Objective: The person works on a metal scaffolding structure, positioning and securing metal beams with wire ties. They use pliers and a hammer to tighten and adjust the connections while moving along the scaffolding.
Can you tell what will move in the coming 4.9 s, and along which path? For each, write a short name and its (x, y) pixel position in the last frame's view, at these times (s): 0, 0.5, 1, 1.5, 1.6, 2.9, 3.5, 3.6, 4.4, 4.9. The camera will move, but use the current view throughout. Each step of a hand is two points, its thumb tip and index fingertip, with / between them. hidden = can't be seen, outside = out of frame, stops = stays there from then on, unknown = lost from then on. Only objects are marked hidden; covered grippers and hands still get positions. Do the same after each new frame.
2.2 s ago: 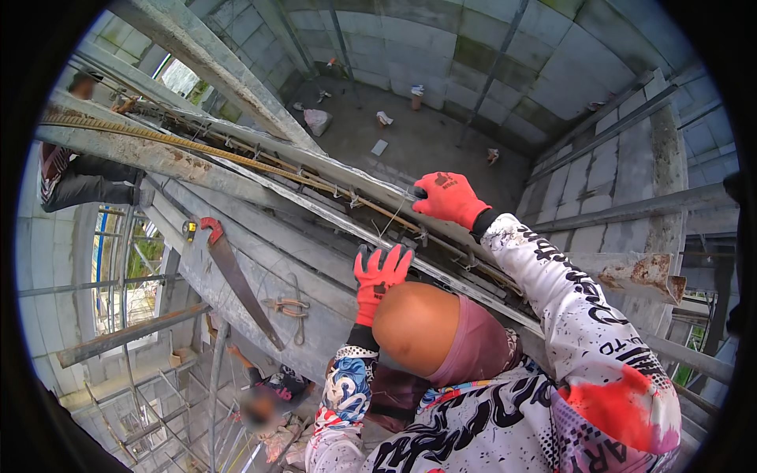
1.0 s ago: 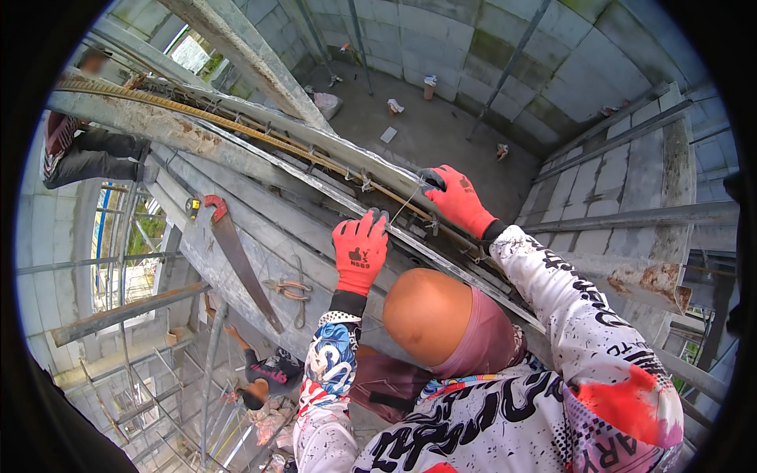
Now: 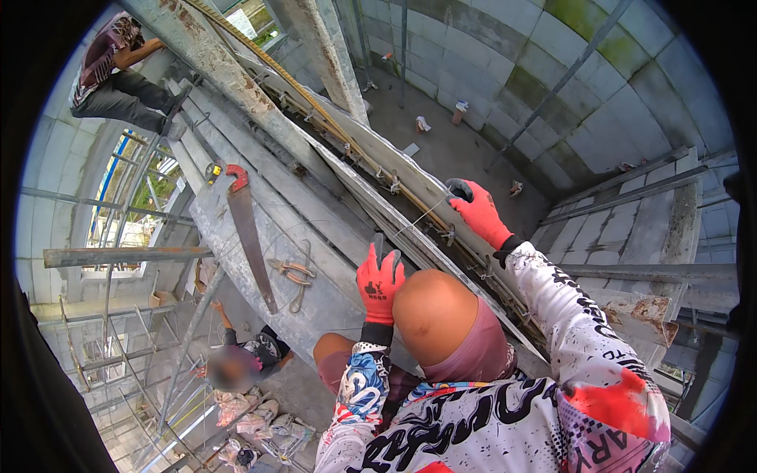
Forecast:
thin metal tie wire: hidden hidden (330, 347) (352, 324) (355, 322) hidden hidden hidden hidden hidden
left hand: (399, 266)/(390, 252) (392, 352)/(378, 341) (378, 389)/(362, 382) (397, 402)/(382, 396) (398, 401)/(383, 395) (375, 335)/(379, 325) (407, 317)/(412, 307) (417, 315)/(422, 306) (412, 311)/(417, 300) (443, 310)/(452, 298)
right hand: (454, 199)/(452, 185) (436, 218)/(433, 207) (392, 212)/(383, 200) (393, 325)/(393, 314) (394, 323)/(394, 315) outside unknown

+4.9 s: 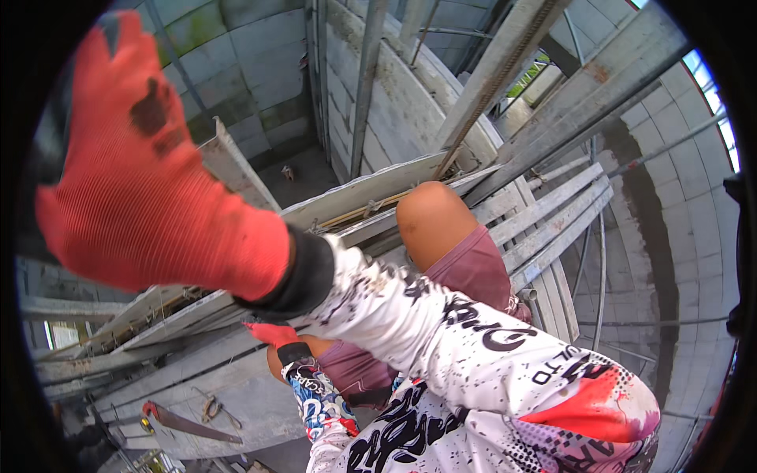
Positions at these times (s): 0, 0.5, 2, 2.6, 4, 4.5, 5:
thin metal tie wire: hidden hidden hidden (171, 394) (181, 372) (182, 373) (173, 354)

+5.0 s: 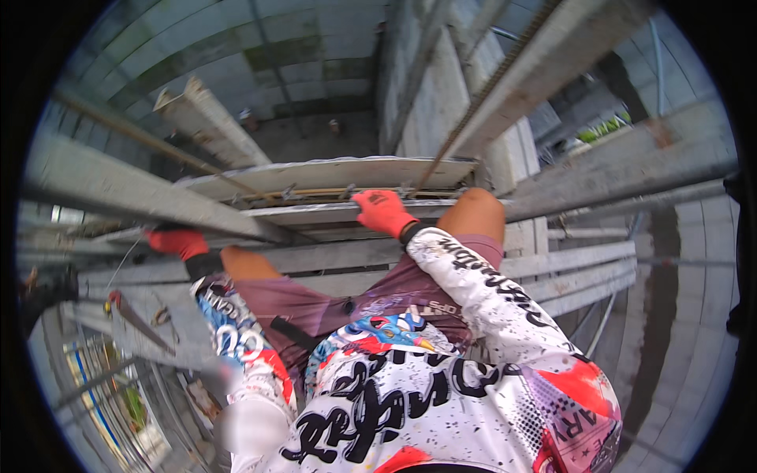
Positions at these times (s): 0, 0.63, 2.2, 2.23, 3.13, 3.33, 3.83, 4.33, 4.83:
thin metal tie wire: (125, 257) (107, 259) hidden hidden (339, 243) (354, 232) (345, 225) stops
left hand: (140, 229)/(146, 206) (134, 228)/(134, 212) (154, 272)/(164, 246) (159, 274)/(170, 251) (327, 252)/(320, 239) (352, 250)/(347, 243) (343, 241)/(337, 234) (344, 245)/(336, 238) (344, 247)/(335, 239)
right hand: (359, 213)/(354, 202) (349, 226)/(351, 212) (378, 172)/(376, 151) (377, 172)/(376, 152) (372, 181)/(376, 149) (376, 178)/(380, 147) (376, 173)/(381, 146) (373, 179)/(377, 151) (371, 179)/(375, 151)

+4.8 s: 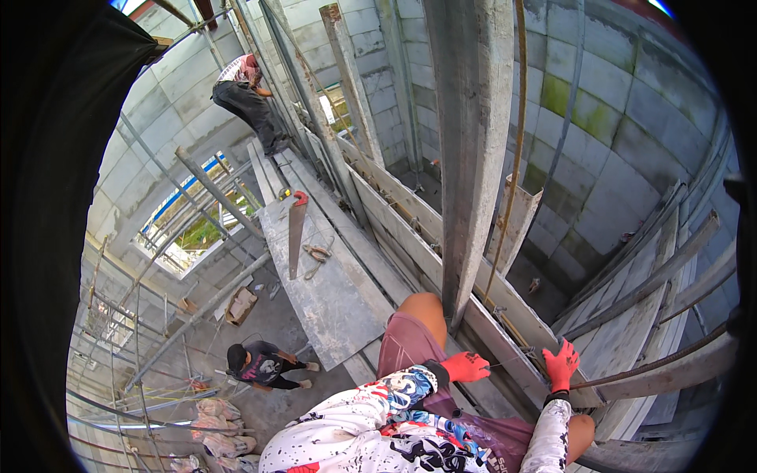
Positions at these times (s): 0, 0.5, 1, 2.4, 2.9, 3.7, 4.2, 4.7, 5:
thin metal tie wire: (497, 365) (499, 363) (500, 363) (462, 380) (497, 371) (461, 198) (420, 227) (423, 222) (470, 320)
left hand: (486, 375)/(485, 365) (489, 374)/(487, 366) (488, 375)/(487, 365) outside outside (448, 203)/(453, 171) (428, 220)/(431, 211) (422, 229)/(421, 219) (480, 327)/(483, 324)

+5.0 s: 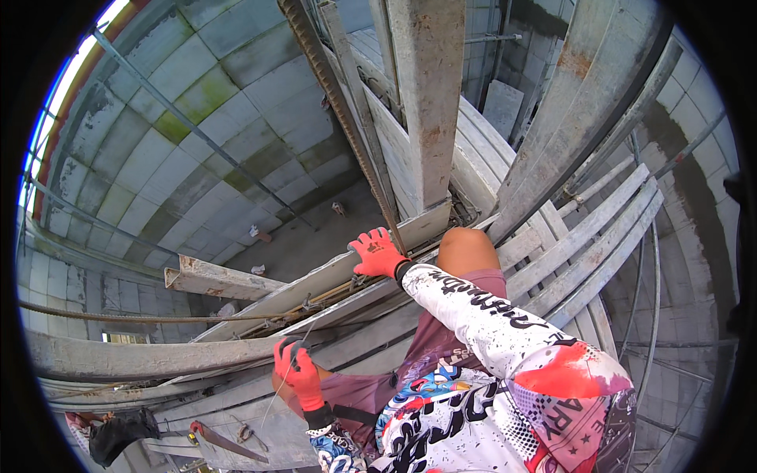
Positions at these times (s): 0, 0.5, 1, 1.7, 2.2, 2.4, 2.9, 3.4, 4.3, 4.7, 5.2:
thin metal tie wire: (292, 358) (333, 337) (346, 333) (375, 315) (380, 311) (378, 312) (377, 308) (377, 307) (378, 310) (377, 310) (372, 310)
left hand: (301, 349)/(300, 344) (357, 335)/(352, 334) (368, 341)/(363, 336) (372, 331)/(368, 323) stops
right hand: (356, 271)/(352, 244) (351, 270)/(346, 242) (356, 278)/(347, 248) (365, 268)/(353, 241) (365, 264)/(351, 240) (365, 265)/(351, 241) (368, 258)/(354, 233) unknown

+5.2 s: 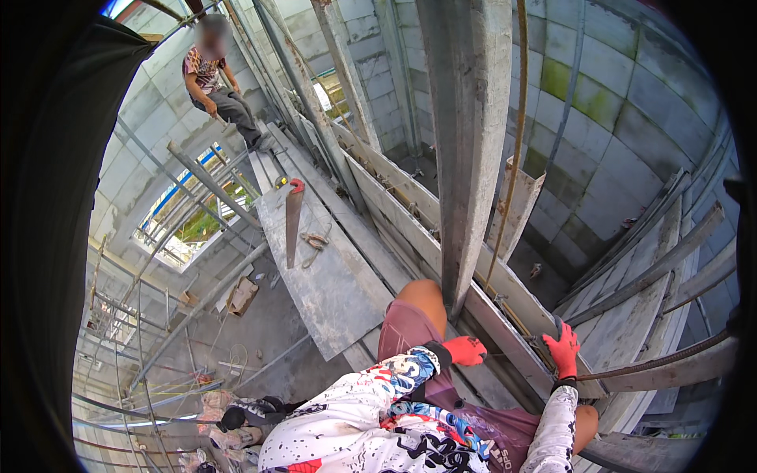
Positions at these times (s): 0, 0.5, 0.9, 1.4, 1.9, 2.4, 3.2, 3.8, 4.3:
thin metal tie wire: (497, 355) (503, 352) (505, 347) (504, 349) (508, 346) (489, 315) hidden hidden hidden
left hand: (480, 362)/(482, 354) (480, 357)/(484, 355) (481, 355)/(485, 354) (487, 358)/(490, 358) (493, 352)/(500, 344) (492, 335)/(497, 337) (540, 324)/(541, 314) (314, 256)/(320, 252) (417, 316)/(422, 316)
right hand: (542, 339)/(557, 317) (546, 336)/(563, 318) (548, 334)/(565, 316) (548, 336)/(564, 318) (544, 336)/(560, 318) (539, 333)/(554, 318) (536, 331)/(550, 315) (544, 334)/(557, 323) (505, 347)/(500, 341)

